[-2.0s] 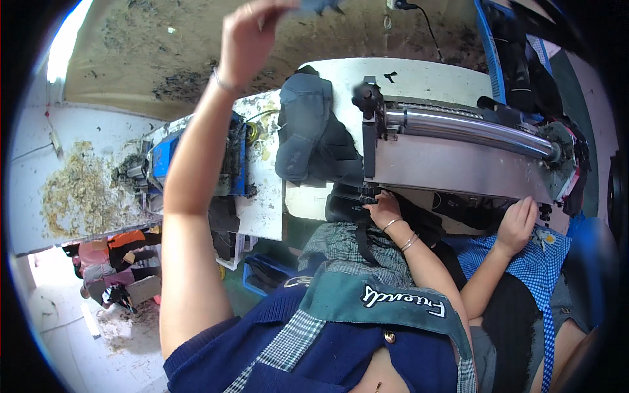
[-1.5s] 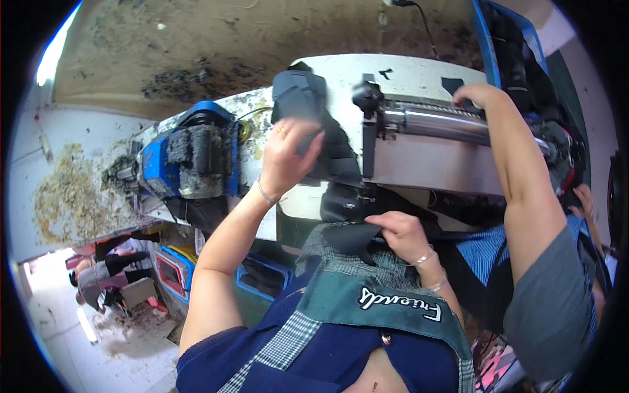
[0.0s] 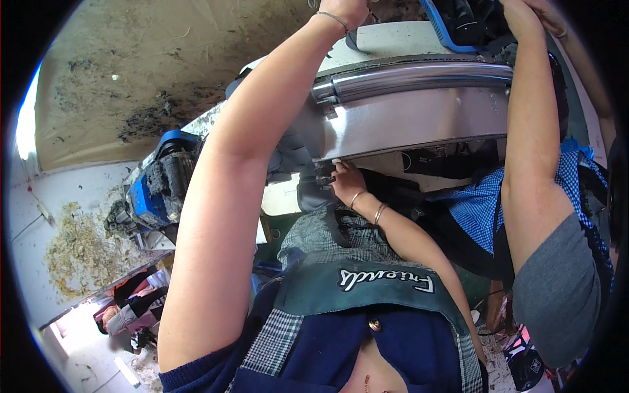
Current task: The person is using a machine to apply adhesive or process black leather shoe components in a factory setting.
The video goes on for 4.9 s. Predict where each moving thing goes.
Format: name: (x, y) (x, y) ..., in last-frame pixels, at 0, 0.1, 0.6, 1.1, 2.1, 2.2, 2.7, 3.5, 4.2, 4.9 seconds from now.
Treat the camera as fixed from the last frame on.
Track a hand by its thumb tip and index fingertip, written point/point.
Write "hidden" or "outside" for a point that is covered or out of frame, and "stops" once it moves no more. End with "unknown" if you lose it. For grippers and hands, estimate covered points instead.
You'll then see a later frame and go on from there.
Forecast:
black leather shoe piece: (352, 37) (352, 37) (391, 49) hidden hidden hidden hidden hidden hidden hidden
black leather shoe piece: hidden hidden (410, 122) (398, 101) (405, 40) (438, 40) hidden hidden hidden hidden
black leather shoe piece: hidden hidden hidden hidden (408, 111) (408, 107) (255, 4) hidden hidden hidden
black leather shoe piece: hidden hidden hidden hidden hidden hidden hidden (397, 139) (390, 122) (353, 42)
left hand: (355, 9)/outside (355, 17)/(371, 7) (391, 64)/(385, 69) (417, 21)/(429, 16) (405, 58)/(400, 42) (425, 45)/(436, 35) outside (395, 64)/(376, 63) (411, 74)/(417, 72) (394, 63)/(388, 66)
right hand: (328, 183)/(330, 175) (331, 181)/(330, 176) (427, 119)/(445, 109) (332, 184)/(337, 173) (375, 176)/(377, 172) (348, 182)/(354, 171) (337, 188)/(340, 178) (408, 149)/(413, 140) (334, 174)/(340, 169) (418, 109)/(427, 104)

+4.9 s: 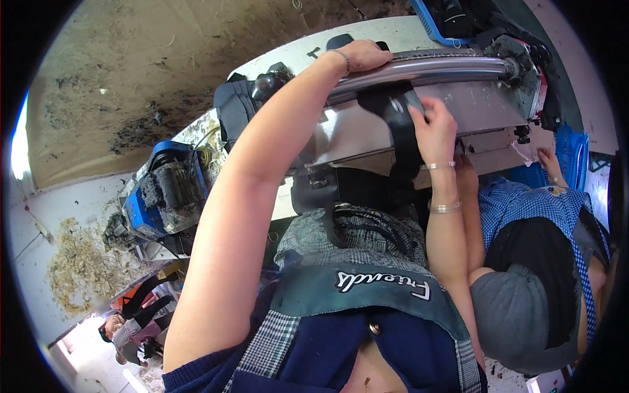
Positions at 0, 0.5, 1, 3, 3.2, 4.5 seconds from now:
black leather shoe piece: (397, 123) (380, 97) (195, 46) hidden hidden hidden
black leather shoe piece: hidden hidden hidden (378, 57) (392, 54) hidden
black leather shoe piece: hidden hidden hidden (401, 146) (408, 137) (228, 122)
left hand: (387, 63)/(380, 65) (385, 40)/(393, 28) (169, 71)/(174, 58) (380, 49)/(386, 48) (388, 59)/(385, 59) (216, 174)/(226, 167)
right hand: (414, 111)/(423, 105) (342, 196)/(344, 184) (330, 191)/(333, 178) (420, 155)/(420, 150) (432, 141)/(434, 134) (369, 192)/(381, 170)

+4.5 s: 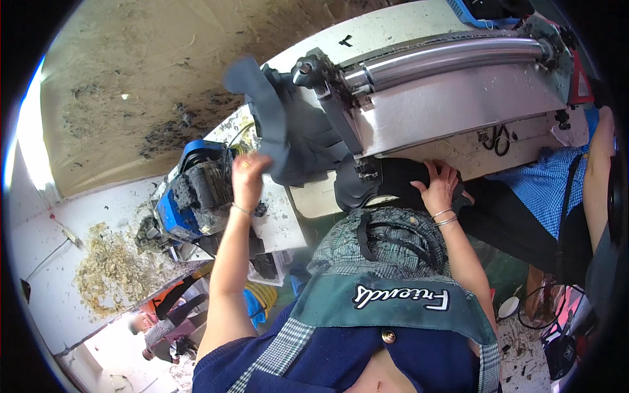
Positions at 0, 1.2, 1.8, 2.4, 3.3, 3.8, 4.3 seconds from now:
black leather shoe piece: hidden (451, 175) (443, 240) (446, 150) (436, 44) outside (398, 22)
left hand: (258, 168)/(268, 159) (382, 201)/(368, 190) (443, 223)/(444, 203) (423, 132)/(411, 85) (407, 10)/(430, 4) outside (395, 31)/(398, 37)
right hand: (416, 183)/(428, 160) (446, 186)/(452, 191) (422, 273)/(426, 258) (447, 168)/(445, 153) (374, 186)/(373, 166) (385, 164)/(393, 162) (441, 94)/(441, 93)

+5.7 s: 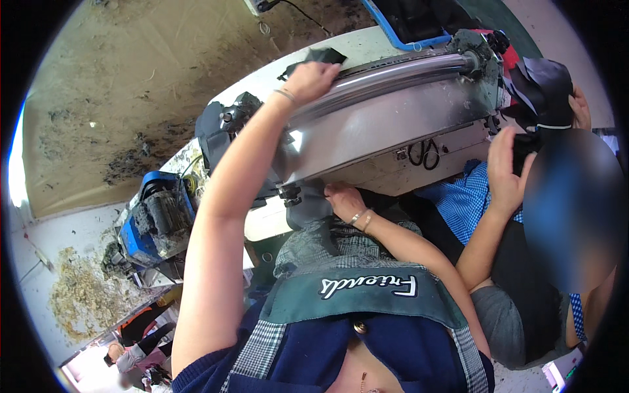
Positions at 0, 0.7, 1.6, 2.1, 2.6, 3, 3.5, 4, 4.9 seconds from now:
black leather shoe piece: (322, 57) (340, 65) hidden hidden hidden hidden hidden hidden hidden
black leather shoe piece: hidden (358, 141) (318, 54) (340, 70) hidden hidden hidden hidden hidden
black leather shoe piece: hidden hidden hidden (359, 147) (338, 79) (327, 48) hidden hidden hidden
black leather shoe piece: hidden hidden hidden hidden hidden (325, 226) (357, 139) (306, 62) hidden
black leather shoe piece: hidden hidden hidden hidden hidden hidden hidden (309, 209) (334, 86)
left hand: (333, 68)/(329, 69) (342, 81)/(340, 84) (305, 29)/(322, 17) (352, 90)/(341, 94) (313, 16)/outside (305, 41)/(323, 41) (344, 96)/(334, 78) outside (315, 34)/(331, 9)
right hand: (327, 199)/(329, 193) (366, 129)/(380, 121) (331, 208)/(333, 204) (377, 133)/(385, 130) (321, 208)/(322, 199) (344, 215)/(340, 204) (365, 179)/(376, 166) (321, 214)/(323, 212) (320, 199)/(323, 187)

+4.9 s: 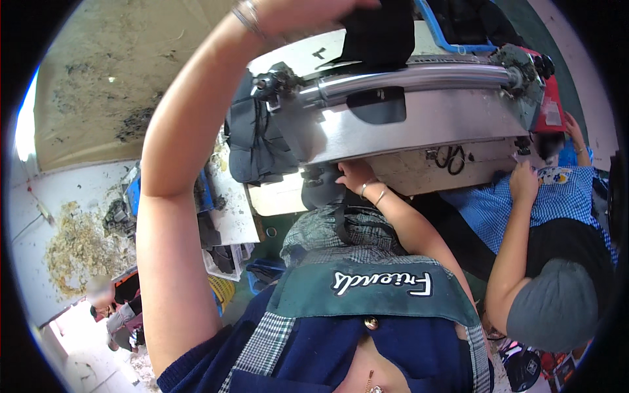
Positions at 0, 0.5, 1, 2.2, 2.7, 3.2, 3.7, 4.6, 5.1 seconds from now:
black leather shoe piece: (377, 54) (183, 35) (244, 124) hidden hidden hidden hidden hidden hidden
black leather shoe piece: hidden hidden (325, 192) (349, 139) (364, 141) (386, 193) (396, 159) outside hidden
left hand: outside (157, 68)/(163, 53) (251, 181)/(249, 166) (233, 104)/(236, 89) (240, 101)/(243, 80) (356, 199)/(354, 185) (394, 75)/(370, 57) unknown
right hand: (337, 180)/(343, 168) (342, 186)/(345, 175) (351, 204)/(351, 197) (426, 191)/(419, 180) (430, 201)/(428, 191) (404, 218)/(402, 202) (414, 168)/(421, 164) (333, 191)/(341, 169) (349, 191)/(359, 177)

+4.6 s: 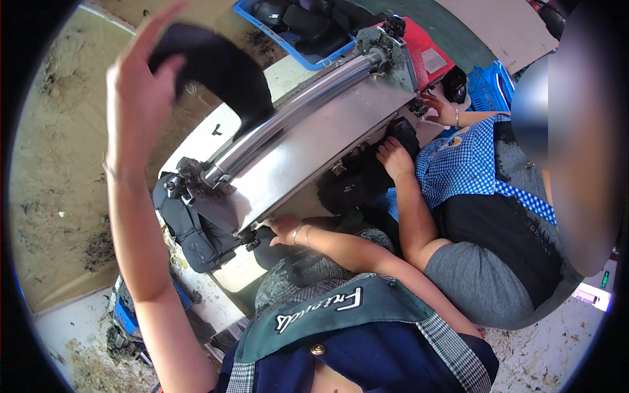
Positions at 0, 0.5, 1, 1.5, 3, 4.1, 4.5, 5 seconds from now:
black leather shoe piece: hidden hidden (274, 247) (269, 243) (113, 165) hidden hidden hidden
black leather shoe piece: hidden hidden hidden hidden (273, 245) (285, 155) (207, 96) (221, 122)
black leather shoe piece: hidden hidden hidden hidden hidden (223, 258) (223, 258) (241, 221)
left hand: (176, 60)/(187, 9) (230, 111)/(251, 77) (229, 114)/(237, 106) (236, 118)/(246, 110) (107, 194)/(106, 179) (253, 98)/(253, 91) (137, 19)/(138, 4) (273, 100)/(267, 117)
right hand: (272, 243)/(271, 222) (285, 237)/(288, 221) (284, 231)/(282, 221) (281, 252)/(280, 247) (290, 252)/(292, 247) (315, 207)/(322, 196) (276, 244)/(278, 240) (293, 220)/(306, 219)

